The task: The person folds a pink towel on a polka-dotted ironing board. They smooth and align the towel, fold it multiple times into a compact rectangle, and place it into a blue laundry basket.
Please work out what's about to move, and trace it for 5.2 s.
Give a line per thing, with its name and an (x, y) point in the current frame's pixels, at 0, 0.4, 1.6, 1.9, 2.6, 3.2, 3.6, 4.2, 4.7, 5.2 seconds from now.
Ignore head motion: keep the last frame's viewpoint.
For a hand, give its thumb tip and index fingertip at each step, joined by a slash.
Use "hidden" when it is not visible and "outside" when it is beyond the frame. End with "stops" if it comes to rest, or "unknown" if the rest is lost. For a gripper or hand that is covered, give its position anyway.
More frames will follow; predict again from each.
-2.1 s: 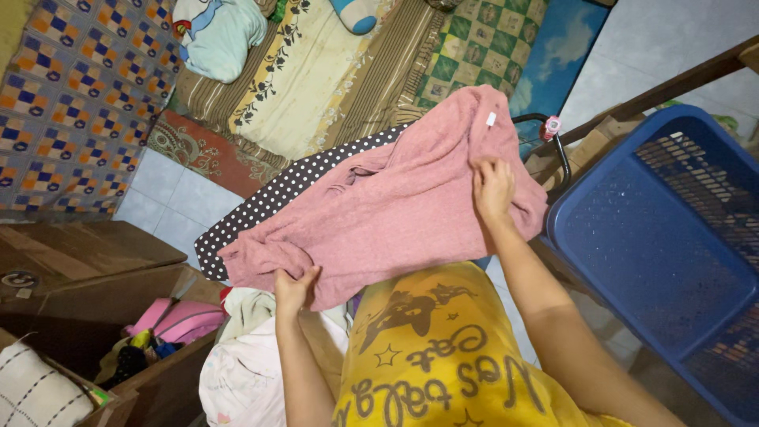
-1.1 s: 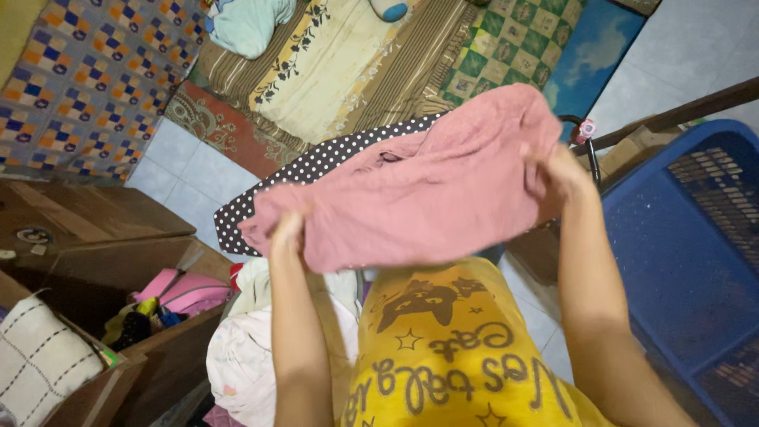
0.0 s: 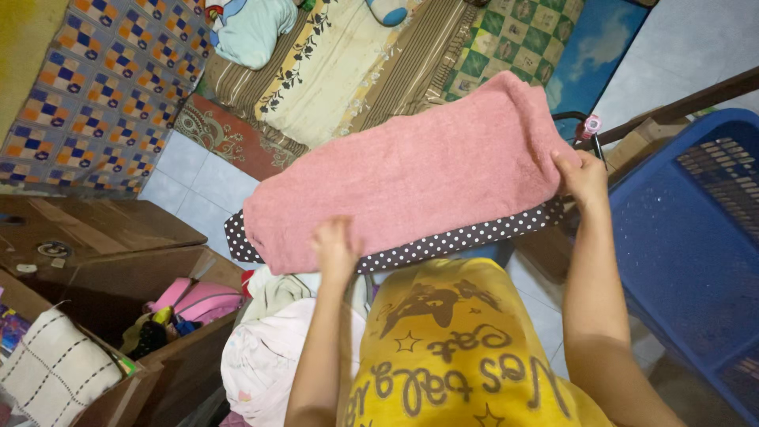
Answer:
pink towel: (406, 178) (416, 175) (403, 190) (406, 188) (408, 192) (389, 193) (391, 195) (402, 188) (391, 160) (369, 88)
left hand: (360, 239)/(344, 220) (355, 245)/(355, 242) (357, 259)/(360, 256) (356, 253)/(356, 246) (287, 243)/(281, 239) (241, 304)/(240, 294) (236, 306)/(239, 310) (350, 263)/(347, 240) (253, 206)/(242, 190) (177, 197)/(154, 181)
right hand: (557, 155)/(564, 161) (581, 167)/(595, 172) (542, 185)/(549, 175) (420, 249)/(405, 233) (430, 237)/(419, 228) (425, 237)/(413, 226) (428, 243)/(421, 238) (445, 241)/(438, 227) (529, 138)/(537, 127) (599, 64)/(607, 30)

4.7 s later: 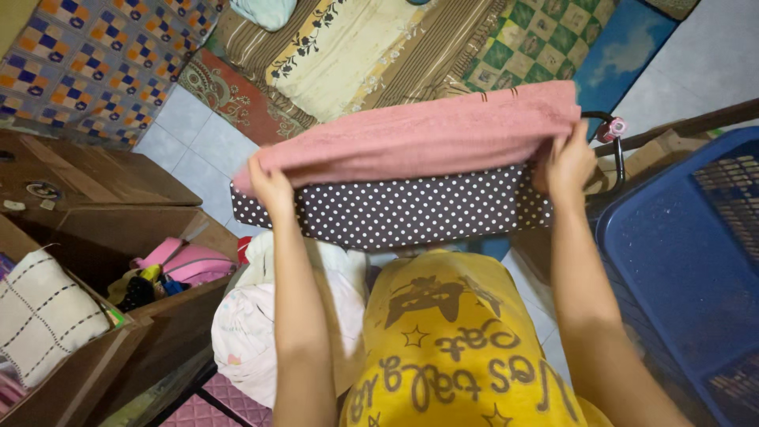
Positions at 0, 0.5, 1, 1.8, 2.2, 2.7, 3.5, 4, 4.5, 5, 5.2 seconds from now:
pink towel: (421, 140) (427, 57) (420, 171) (415, 172) (418, 164) (422, 168) (417, 182) (419, 166) (416, 165) (421, 179) (419, 174)
left hand: (273, 169)/(264, 151) (209, 146)/(188, 125) (280, 241)/(281, 231) (267, 202)/(261, 195) (344, 208)/(331, 182) (365, 241)/(365, 224) (298, 202)/(299, 195) (307, 172)/(290, 149) (304, 233)/(308, 235) (267, 237)/(254, 235) (258, 228)/(240, 230)
right hand: (564, 135)/(573, 125) (662, 64)/(679, 29) (568, 189)/(564, 187) (556, 135)/(561, 134) (508, 152)/(514, 139) (515, 205)/(502, 191) (542, 165)/(544, 157) (523, 114)/(530, 104) (516, 206)/(511, 182) (493, 204)/(495, 186) (427, 187)/(422, 168)

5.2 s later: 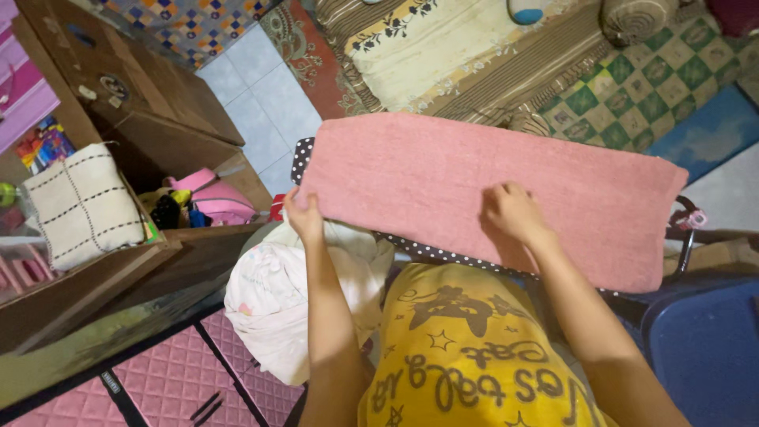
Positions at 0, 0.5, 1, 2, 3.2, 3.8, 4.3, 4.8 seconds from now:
pink towel: (489, 196) (481, 192) (482, 190) (483, 197) (507, 181) (498, 185) (510, 176) (527, 181)
left hand: (314, 191)/(296, 187) (326, 151)/(317, 147) (334, 163)/(328, 150) (450, 139)/(459, 127) (362, 214)/(347, 210) (328, 187)/(312, 186) (444, 222)/(445, 209) (474, 231)/(480, 225)
right hand: (492, 211)/(493, 191) (429, 136)/(427, 125) (423, 159)/(423, 143) (541, 182)/(555, 165) (561, 242)/(562, 237) (430, 216)/(425, 198) (558, 244)/(567, 231) (606, 267)/(613, 260)

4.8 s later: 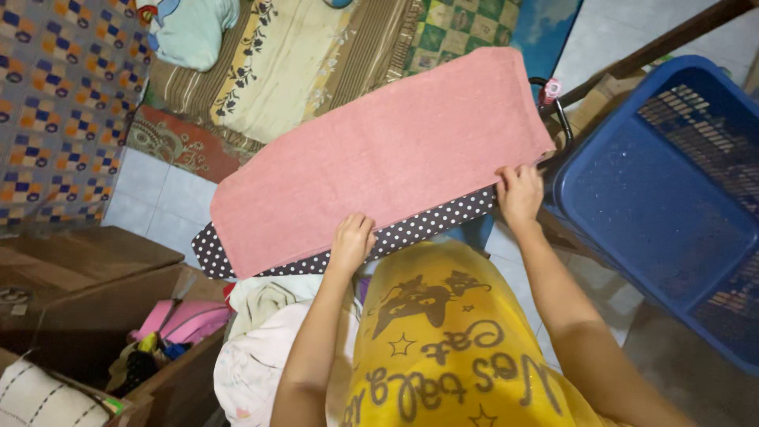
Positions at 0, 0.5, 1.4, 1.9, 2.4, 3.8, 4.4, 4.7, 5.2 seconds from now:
pink towel: (385, 160) (385, 150) (388, 163) (387, 193) (392, 190) (374, 199) (348, 211) (349, 203) (352, 202)
left hand: (372, 232)/(372, 225) (305, 233)/(310, 228) (292, 251)/(279, 246) (237, 287)/(240, 277) (225, 217)/(215, 221) (234, 277)/(229, 279) (199, 269)/(201, 266) (213, 219)/(200, 212) (240, 248)/(230, 246)
right hand: (499, 183)/(499, 174) (523, 129)/(555, 124) (540, 126)/(563, 102) (426, 160)/(422, 139) (324, 188)/(317, 169) (304, 197)/(294, 186) (221, 194)/(198, 190) (214, 153)/(197, 148) (214, 128)/(197, 121)

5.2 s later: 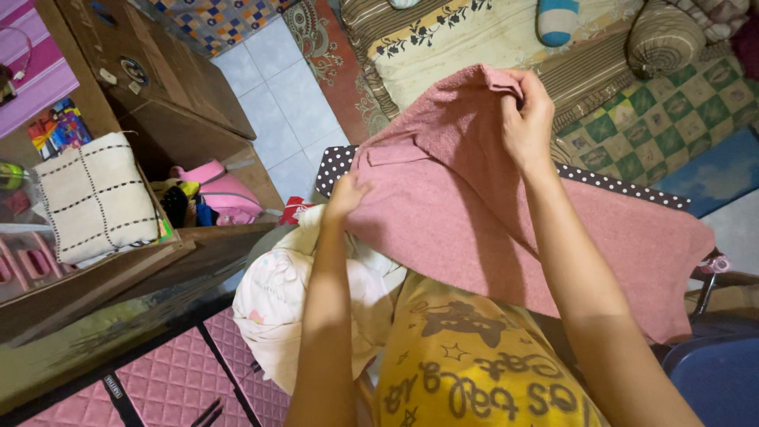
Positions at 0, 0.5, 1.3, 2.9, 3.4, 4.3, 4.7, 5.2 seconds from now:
pink towel: (522, 231) (527, 237) (527, 225) (534, 237) (532, 244) (529, 227) (520, 233) (545, 214)
left hand: (368, 180)/(359, 170) (380, 177)/(378, 161) (356, 150)/(382, 149) (445, 230)/(447, 207) (441, 168)/(429, 132) (437, 235)/(396, 222) (404, 237)/(383, 233) (418, 182)/(389, 166)
right hand: (511, 91)/(505, 75) (521, 88)/(514, 70) (393, 229)/(387, 212) (541, 271)/(548, 259) (526, 233)/(548, 210) (643, 269)/(679, 259) (582, 205)/(591, 183) (632, 222)/(658, 211)

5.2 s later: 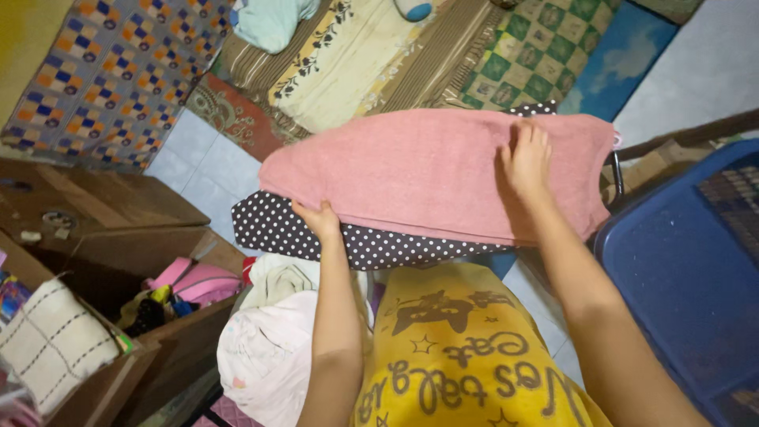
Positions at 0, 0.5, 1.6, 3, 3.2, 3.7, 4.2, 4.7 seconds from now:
pink towel: (436, 174) (447, 165) (425, 172) (455, 186) stops
left hand: (325, 200)/(294, 199) (457, 247)/(470, 220) (500, 245)/(500, 248) (407, 208)/(385, 200) (409, 220)/(399, 216) (428, 218)/(424, 175) (410, 213)/(409, 208) (409, 256)/(407, 251)
right hand: (503, 147)/(517, 128) (537, 229)/(529, 230) (513, 127)/(553, 116) (501, 188)/(524, 175) (502, 193)/(512, 186) (514, 234)/(516, 227) (519, 208)/(519, 199) (517, 241)/(535, 223)

